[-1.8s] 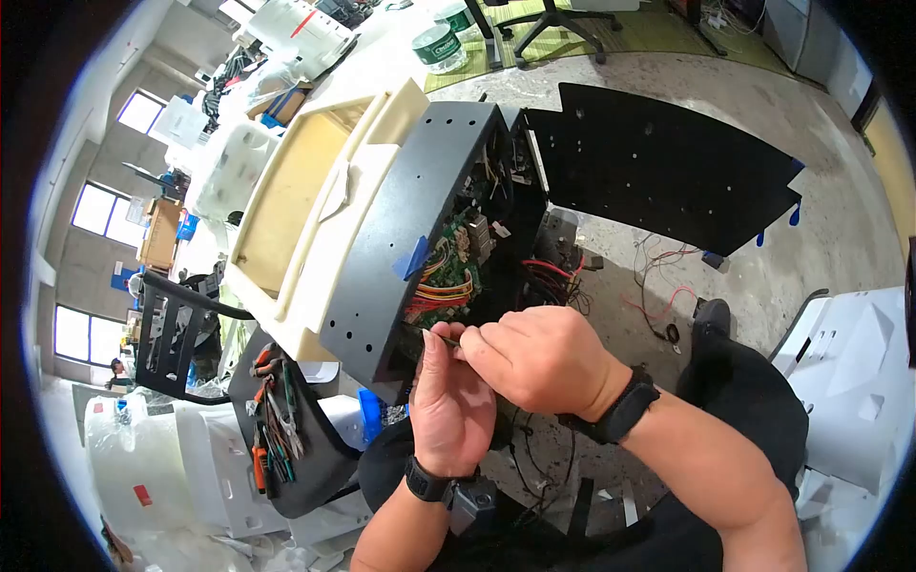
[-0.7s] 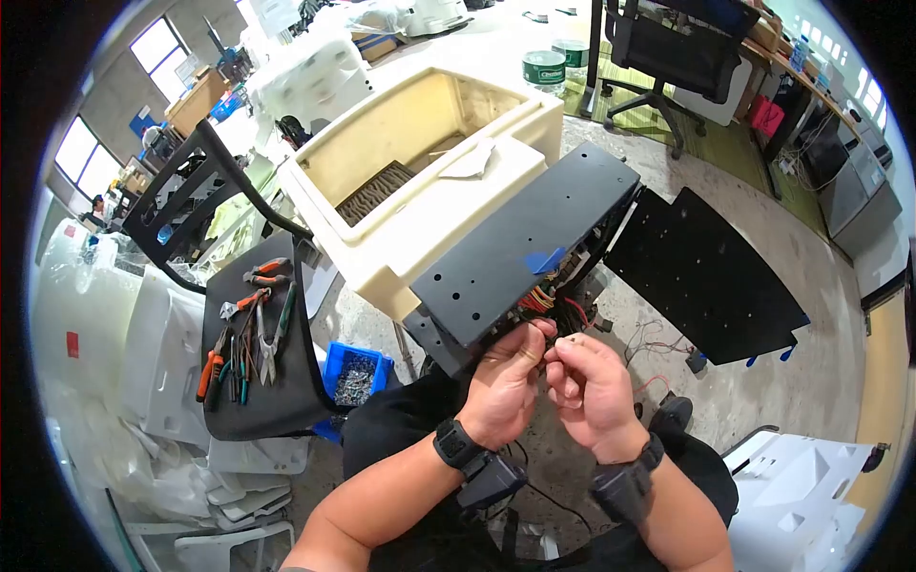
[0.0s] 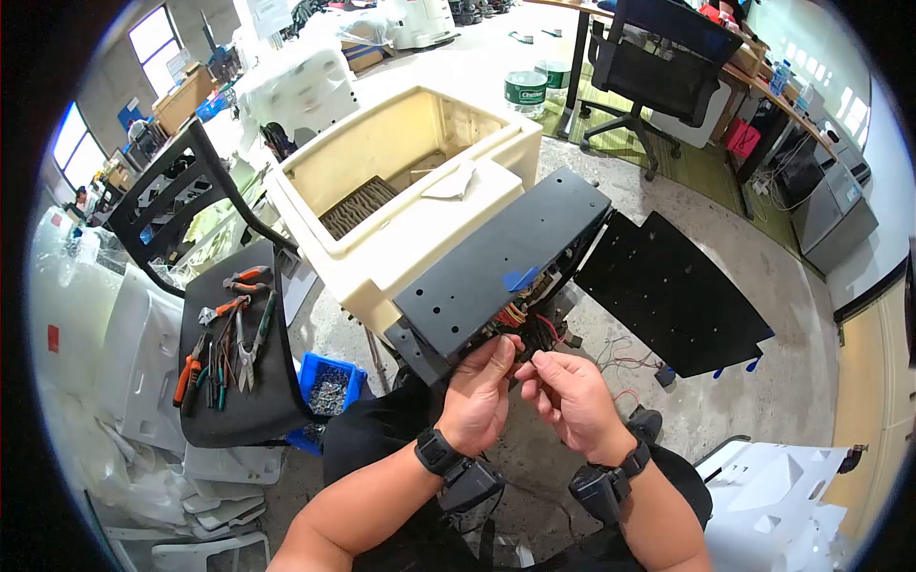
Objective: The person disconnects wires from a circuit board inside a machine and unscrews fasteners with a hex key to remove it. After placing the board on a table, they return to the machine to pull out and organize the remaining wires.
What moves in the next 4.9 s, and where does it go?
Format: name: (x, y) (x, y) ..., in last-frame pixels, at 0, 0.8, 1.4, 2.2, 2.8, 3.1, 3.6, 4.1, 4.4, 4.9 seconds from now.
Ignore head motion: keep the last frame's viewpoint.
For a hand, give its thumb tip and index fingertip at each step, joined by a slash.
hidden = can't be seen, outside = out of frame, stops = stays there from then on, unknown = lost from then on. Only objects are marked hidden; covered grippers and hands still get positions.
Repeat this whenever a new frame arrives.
right hand: (541, 353)/(519, 374) (535, 360)/(535, 373) (543, 352)/(526, 364) (540, 359)/(542, 359) (549, 351)/(534, 358) (526, 367)/(524, 371) (544, 351)/(537, 362) (555, 348)/(543, 356) (531, 360)/(519, 371) (524, 361)/(524, 368)

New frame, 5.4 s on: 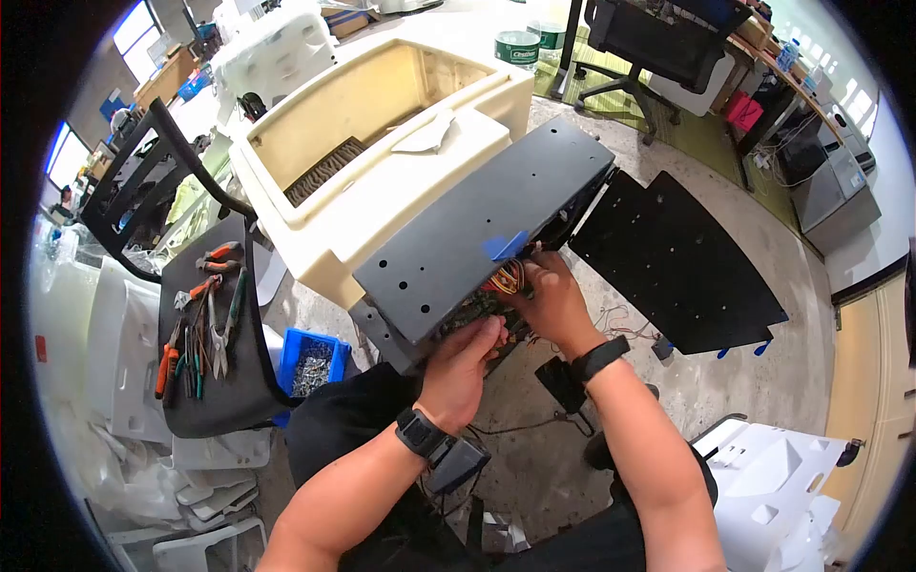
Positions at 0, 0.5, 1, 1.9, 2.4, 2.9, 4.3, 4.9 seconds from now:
green circuit board: (499, 299) (514, 339) (560, 405) (547, 412) (538, 411) (546, 413) (556, 438) (548, 437)
black hex key: (523, 374) (529, 385) (527, 445) hidden hidden hidden hidden hidden
multicolored wire bundle: (505, 279) (517, 320) (529, 349) (520, 341) stops
left hand: (490, 325)/(503, 323) (537, 402)/(542, 409) (528, 479)/(529, 472) (419, 444)/(452, 436) (181, 332)/(190, 329) (235, 362)/(243, 355) (540, 406)/(538, 388) (539, 403)/(534, 389)
right hand: (517, 291)/(523, 266) (572, 345)/(566, 328) (608, 404)/(599, 392) (594, 400)/(601, 381) (584, 401)/(596, 385) (580, 403)/(587, 379) (568, 392)/(574, 382) (562, 391)/(572, 385)

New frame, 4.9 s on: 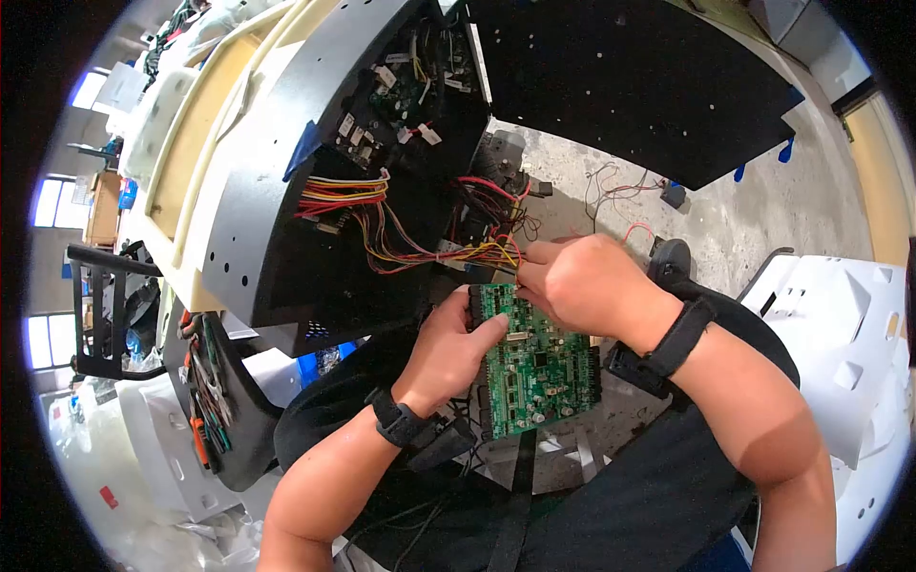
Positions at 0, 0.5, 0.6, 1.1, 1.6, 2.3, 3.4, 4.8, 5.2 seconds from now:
green circuit board: (535, 359) (527, 360) (527, 360) (515, 372) (515, 382) (505, 379) (515, 384) (506, 371) (497, 371)
multicolored wire bundle: (429, 256) (422, 261) (420, 261) (428, 264) (416, 269) (430, 267) stops
left hand: (507, 318)/(500, 301) (492, 311)/(480, 296) (488, 309)/(478, 297) (474, 337)/(462, 321) (476, 342)/(470, 326) (476, 343)/(461, 322) (475, 342)/(466, 331) (483, 336)/(467, 322) (481, 339)/(464, 321)
right hand: (531, 292)/(541, 279) (521, 300)/(531, 293) (518, 296)/(531, 291) (543, 227)/(547, 221) (493, 314)/(490, 300) (509, 330)/(515, 325) (510, 318)/(511, 309) (533, 329)/(536, 323) (526, 338)/(532, 330)

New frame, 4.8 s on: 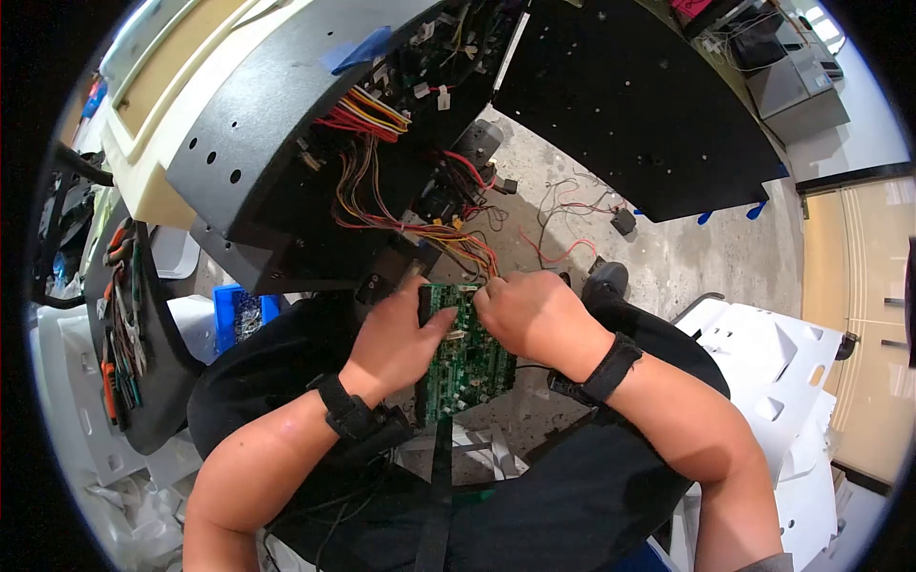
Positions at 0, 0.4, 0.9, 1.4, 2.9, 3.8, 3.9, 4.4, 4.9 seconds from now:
green circuit board: (465, 352) (456, 351) (434, 329) (460, 360) (458, 371) (462, 371) (462, 370) (469, 382) (491, 428)
left hand: (448, 312)/(431, 295) (445, 315)/(428, 294) (413, 296)/(393, 277) (425, 316)/(411, 306) (422, 325)/(416, 312) (424, 324)/(425, 312) (421, 326)/(422, 313) (438, 343)/(427, 332) (432, 395)/(425, 379)
right hand: (498, 314)/(501, 309) (491, 322)/(498, 315) (515, 297)/(524, 293) (507, 269)/(505, 248) (488, 302)/(491, 285) (475, 305)/(472, 287) (473, 290)/(475, 274) (505, 254)/(508, 219) (590, 412)/(577, 370)

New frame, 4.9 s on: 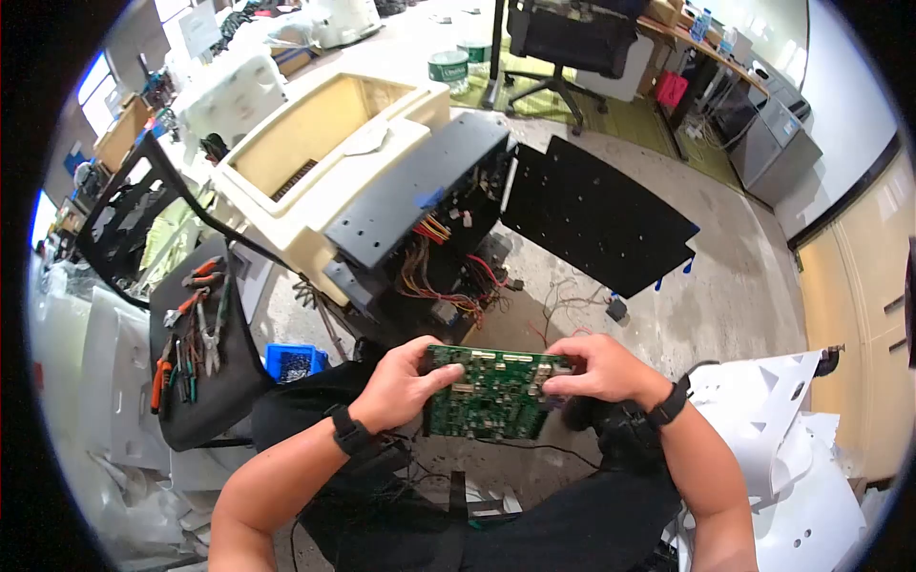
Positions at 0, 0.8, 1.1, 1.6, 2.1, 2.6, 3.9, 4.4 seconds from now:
green circuit board: (490, 392) (349, 386) (228, 454) hidden hidden hidden hidden hidden
left hand: (457, 371)/(453, 365) (330, 485)/(346, 442) (280, 536)/(281, 499) unknown
right hand: (550, 385)/(543, 367) (507, 337)/(480, 344) (383, 395)/(356, 398) (134, 462)/(140, 438) (263, 520)/(261, 506) (288, 503)/(283, 494) (502, 344)/(499, 349) (462, 308)/(467, 288)

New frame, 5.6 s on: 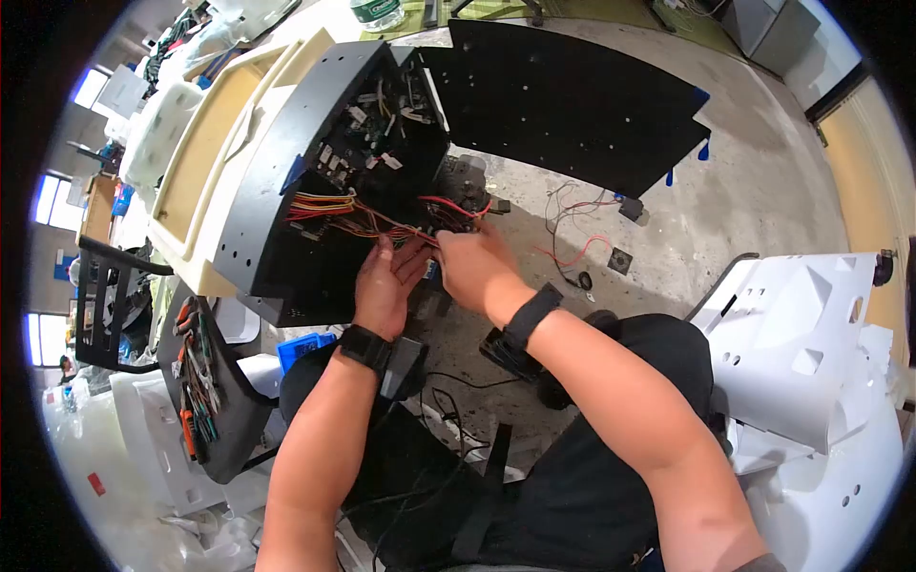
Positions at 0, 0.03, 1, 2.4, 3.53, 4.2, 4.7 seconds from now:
multicolored wire bundle: (396, 229) (399, 229) (392, 237) (378, 244) (384, 252) (373, 288) (388, 253)
left hand: (383, 237)/(404, 233) (384, 237)/(405, 234) (345, 230)/(362, 224) (384, 259)/(381, 242) (349, 244)/(369, 238) (355, 273)/(368, 265) (375, 297)/(364, 280)
right hand: (451, 257)/(449, 253) (453, 257)/(450, 252) (445, 242)/(453, 241) (460, 242)/(468, 232) (459, 294)/(464, 278) (460, 326)/(447, 321) (455, 282)/(447, 277)

